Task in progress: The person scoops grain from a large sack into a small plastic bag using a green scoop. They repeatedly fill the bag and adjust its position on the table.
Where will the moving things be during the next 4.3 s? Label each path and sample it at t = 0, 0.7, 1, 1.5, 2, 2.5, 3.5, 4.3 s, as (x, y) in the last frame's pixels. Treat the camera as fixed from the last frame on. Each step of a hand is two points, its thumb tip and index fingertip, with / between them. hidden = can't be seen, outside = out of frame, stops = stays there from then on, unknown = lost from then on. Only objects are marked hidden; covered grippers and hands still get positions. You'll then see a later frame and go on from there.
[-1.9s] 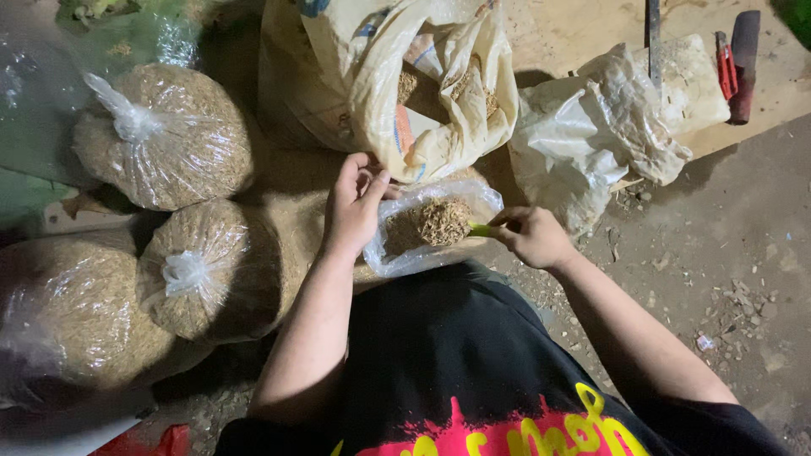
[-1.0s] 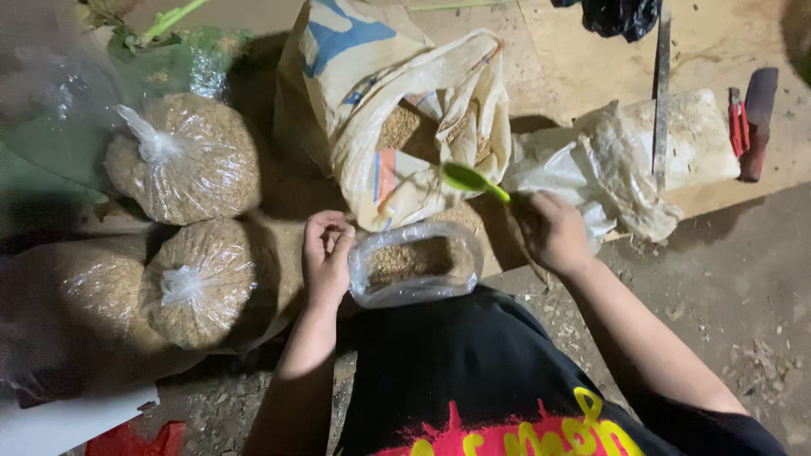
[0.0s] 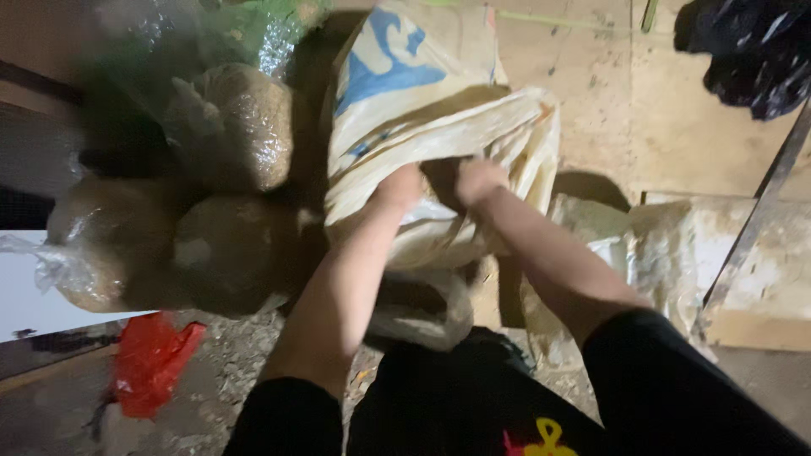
green scoop: hidden (454, 177) (471, 200) (446, 295) (412, 328) (418, 331) (456, 183) (426, 183)
small open clear plastic bag: (418, 308) (418, 308) (418, 308) (413, 302) (405, 307) (390, 317) (397, 307) (387, 317)
large cream grain sack with blue print: (433, 139) (451, 138) (441, 154) stops
left hand: (413, 167)/(411, 148) (434, 197)/(428, 160) (423, 283)/(428, 267) (373, 337)/(373, 301) (361, 331)/(366, 310) (335, 331)/(336, 325) (353, 290)/(349, 274) (343, 301)/(335, 278)
right hand: (464, 178)/(468, 177) (478, 186)/(471, 180) (499, 212)/(492, 204) (486, 320)/(482, 301) (432, 353)/(432, 334) (448, 368)/(437, 350) (467, 199)/(481, 195) (440, 193)/(437, 183)

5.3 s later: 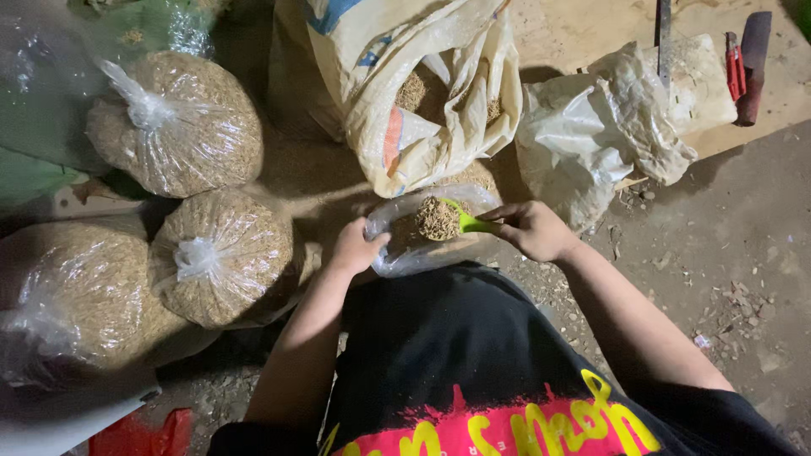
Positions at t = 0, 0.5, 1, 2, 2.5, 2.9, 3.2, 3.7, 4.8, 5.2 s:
green scoop: (463, 222) (472, 207) (443, 84) (388, 119) (439, 78) (482, 118) (480, 189) (469, 210) hidden hidden
small open clear plastic bag: (431, 231) (438, 231) (452, 215) (452, 215) (452, 215) (437, 231) (439, 237) (437, 226) (424, 237) (424, 237)
large cream grain sack with blue print: (412, 82) (412, 82) (412, 82) (393, 65) (400, 74) (400, 74) (400, 74) (400, 74) (384, 54) (383, 61)
left hand: (388, 236)/(378, 233) (393, 239)/(371, 239) (463, 121)/(465, 110) (378, 76)/(354, 72) (437, 123)/(432, 123) (392, 231)/(361, 215) (386, 215)/(382, 225) (387, 204)/(381, 208) (366, 102)/(355, 86) (368, 105)/(357, 90)
right hand: (491, 229)/(476, 219) (516, 217)/(499, 203) (474, 104)/(470, 88) (404, 124)/(396, 127) (467, 79)/(454, 80) (521, 121)/(502, 119) (516, 194)/(495, 187) (510, 216)/(487, 206) (431, 91)/(435, 89) (406, 122)/(399, 124)

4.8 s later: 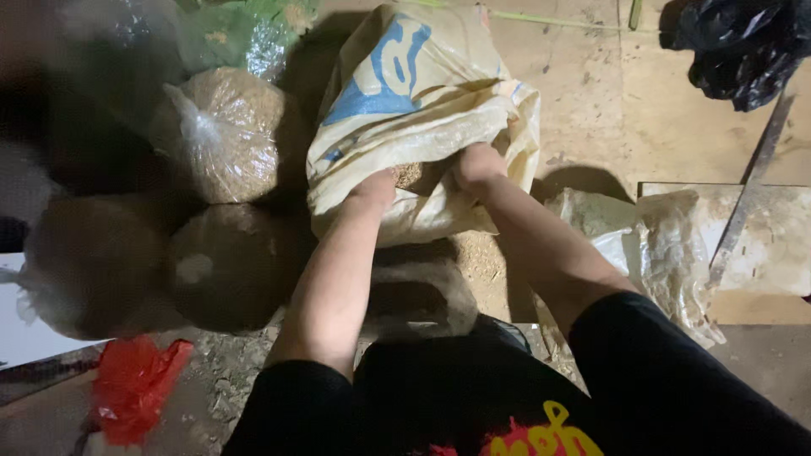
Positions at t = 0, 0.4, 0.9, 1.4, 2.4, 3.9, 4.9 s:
green scoop: hidden hidden (436, 180) (457, 256) (479, 277) (444, 170) (413, 172)
small open clear plastic bag: (418, 300) (418, 300) (418, 300) (418, 300) (421, 309) (456, 311) (456, 311)
large cream grain sack with blue print: (422, 124) (415, 135) (417, 143) (412, 181) (412, 181) (424, 139) (410, 146)
left hand: (388, 168)/(384, 149) (385, 175)/(381, 157) (408, 201)/(384, 153) (356, 285)/(355, 271) (362, 305)/(363, 296) (411, 77)/(394, 10) (392, 192)/(381, 154)
right hand: (457, 171)/(465, 168) (428, 190)/(423, 188) (454, 185)/(449, 181) (489, 274)/(478, 262) (464, 326)/(489, 308) (459, 184)/(462, 178) (435, 191)/(423, 178)

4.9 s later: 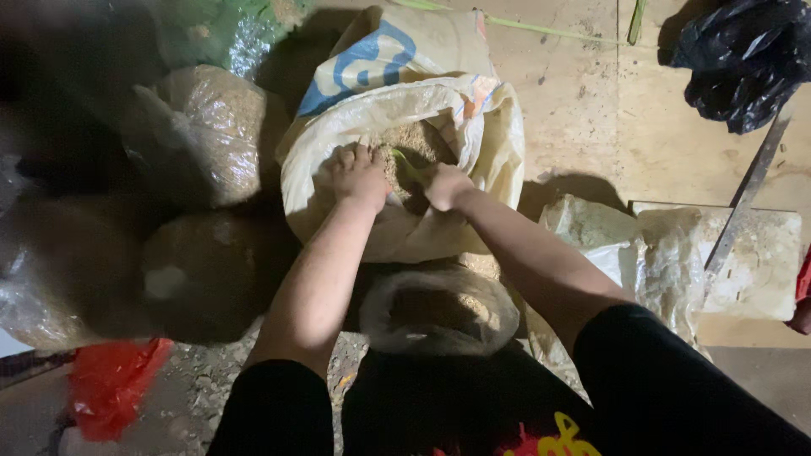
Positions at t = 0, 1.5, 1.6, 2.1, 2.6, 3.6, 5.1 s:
green scoop: (408, 166) (476, 310) (470, 323) (463, 329) (465, 326) (435, 150) hidden
large cream grain sack with blue print: (405, 139) (406, 163) (406, 163) (406, 163) (406, 163) (406, 163) (396, 151)
left hand: (385, 184)/(376, 145) (375, 311)/(366, 311) (376, 319)/(365, 312) (371, 316)/(368, 327) (371, 317)/(367, 326) (400, 225)/(400, 219) (403, 184)/(397, 142)
right hand: (428, 187)/(417, 173) (511, 327)/(498, 314) (502, 344)/(490, 329) (483, 356)/(486, 338) (488, 366)/(484, 338) (462, 193)/(469, 177) (442, 184)/(441, 177)

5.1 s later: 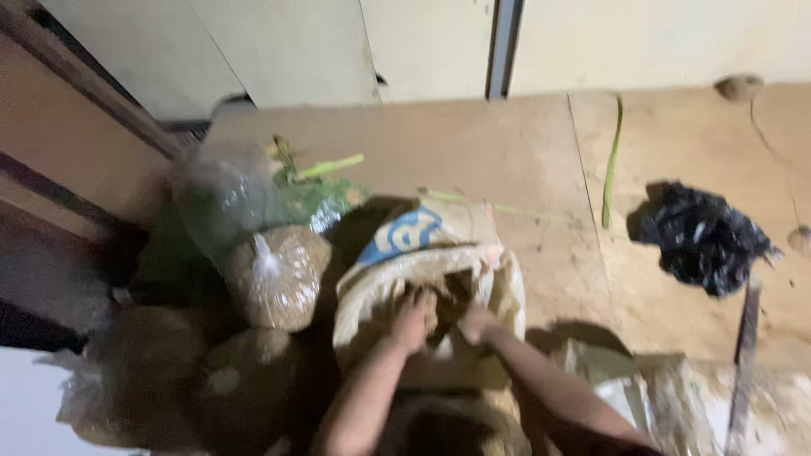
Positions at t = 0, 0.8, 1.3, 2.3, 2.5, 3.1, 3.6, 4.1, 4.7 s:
green scoop: hidden (467, 316) (484, 416) (480, 331) (503, 332) (501, 333) (502, 344) (497, 328) (493, 331)
left hand: (432, 317)/(429, 283) (401, 325)/(402, 315) (373, 416)/(370, 405) (405, 385)/(400, 367) (417, 379)/(410, 356) (452, 375)/(435, 327) (431, 335)/(436, 332) (430, 343)/(432, 336) (434, 343)/(436, 339)
right hand: (464, 324)/(463, 318) (493, 327)/(481, 318) (516, 431)/(500, 420) (500, 352)/(502, 354) (516, 338)/(521, 345) (524, 346)/(518, 337) (519, 351)/(524, 345) (531, 342)/(524, 343) (510, 329)/(514, 339)

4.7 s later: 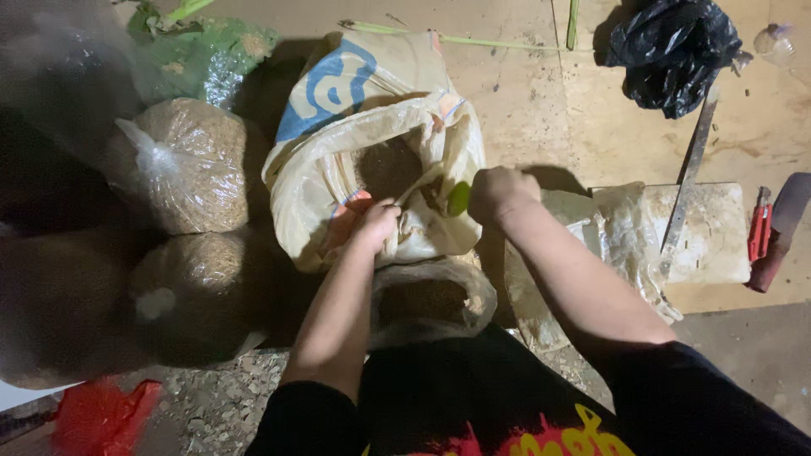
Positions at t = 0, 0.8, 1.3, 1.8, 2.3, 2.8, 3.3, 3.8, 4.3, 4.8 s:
green scoop: (461, 198) (447, 179) (454, 168) (446, 190) (447, 166) (412, 154) (417, 182) (402, 191) (397, 189) (398, 210)
left hand: (397, 209)/(398, 203) (393, 201)/(400, 208) (383, 213)/(388, 204) (401, 199)/(404, 208) (399, 207)/(399, 212) (420, 211)/(418, 209) (367, 214)/(360, 175) (373, 204)/(364, 170) (379, 196)/(360, 153) (340, 240)/(332, 233)
right hand: (480, 193)/(484, 202) (473, 185)/(471, 183) (484, 180)/(481, 173) (482, 200)/(478, 192) (472, 172)/(471, 170) (419, 179)/(436, 176) (427, 197)/(433, 188) (414, 201)/(402, 193) (412, 194)/(411, 188) (426, 217)/(415, 207)

